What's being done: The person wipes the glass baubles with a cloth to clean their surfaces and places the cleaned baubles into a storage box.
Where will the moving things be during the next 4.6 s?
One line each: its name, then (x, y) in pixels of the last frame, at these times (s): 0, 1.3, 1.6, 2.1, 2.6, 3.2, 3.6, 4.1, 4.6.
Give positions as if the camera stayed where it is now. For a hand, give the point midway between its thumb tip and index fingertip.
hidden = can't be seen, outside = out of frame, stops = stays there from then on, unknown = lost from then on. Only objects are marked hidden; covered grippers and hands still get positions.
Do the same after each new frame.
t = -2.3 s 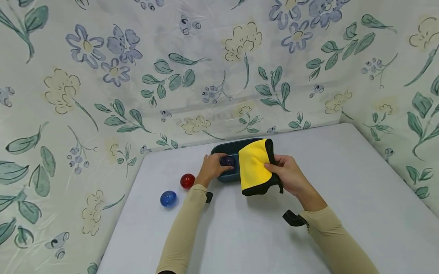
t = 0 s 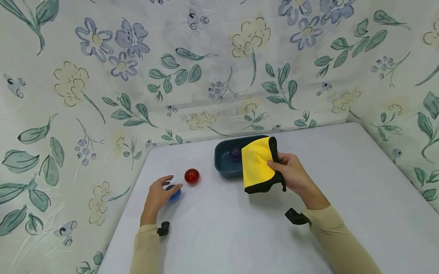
red glass bauble: (192, 177) (193, 176) (193, 176) (193, 176) (194, 170) (211, 161) (225, 159) (236, 162) (241, 164)
left hand: (167, 179) (181, 175) (182, 174) (183, 174) (183, 168) (199, 160) (212, 158) (224, 161) (230, 163)

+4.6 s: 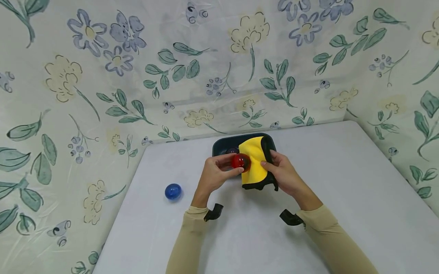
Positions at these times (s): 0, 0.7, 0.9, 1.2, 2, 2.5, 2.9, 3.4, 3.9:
red glass bauble: (241, 162) (246, 167) (247, 168) (248, 169) (244, 164) (245, 163) (243, 160) (241, 160) (244, 164)

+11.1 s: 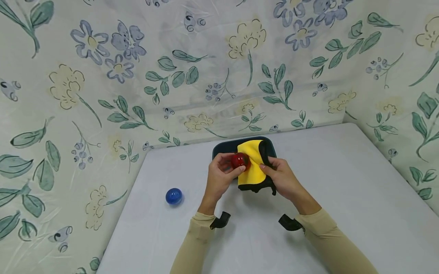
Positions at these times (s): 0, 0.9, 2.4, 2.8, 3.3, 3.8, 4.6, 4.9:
red glass bauble: (240, 161) (243, 167) (245, 165) (240, 162) (240, 164) (245, 169) (248, 169) (246, 166)
left hand: (228, 160) (233, 165) (233, 163) (229, 160) (231, 161) (235, 166) (237, 166) (235, 163)

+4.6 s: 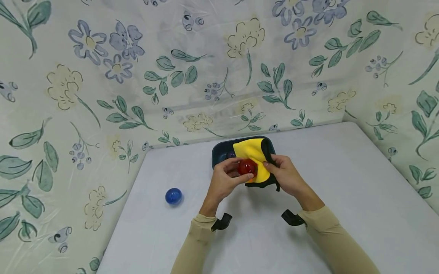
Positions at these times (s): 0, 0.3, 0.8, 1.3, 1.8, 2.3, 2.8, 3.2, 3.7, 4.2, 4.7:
red glass bauble: (248, 169) (246, 166) (239, 160) (237, 161) (239, 165) (244, 168) (244, 167) (242, 163) (236, 160) (238, 164) (244, 169)
left hand: (236, 165) (234, 163) (228, 158) (226, 158) (228, 161) (233, 163) (232, 162) (229, 158) (223, 156) (227, 160) (234, 167)

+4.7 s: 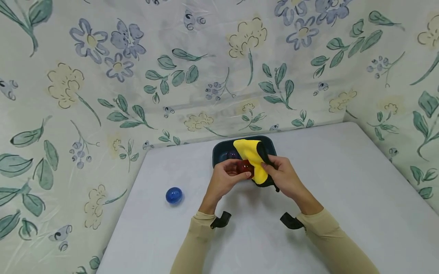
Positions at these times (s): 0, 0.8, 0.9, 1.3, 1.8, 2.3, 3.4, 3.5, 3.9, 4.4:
red glass bauble: (245, 169) (247, 167) (247, 166) (243, 161) (240, 160) (239, 162) (247, 169) (248, 168) (243, 164) (239, 161)
left hand: (235, 166) (235, 165) (234, 163) (230, 160) (228, 157) (228, 159) (236, 164) (236, 163) (232, 161) (229, 159)

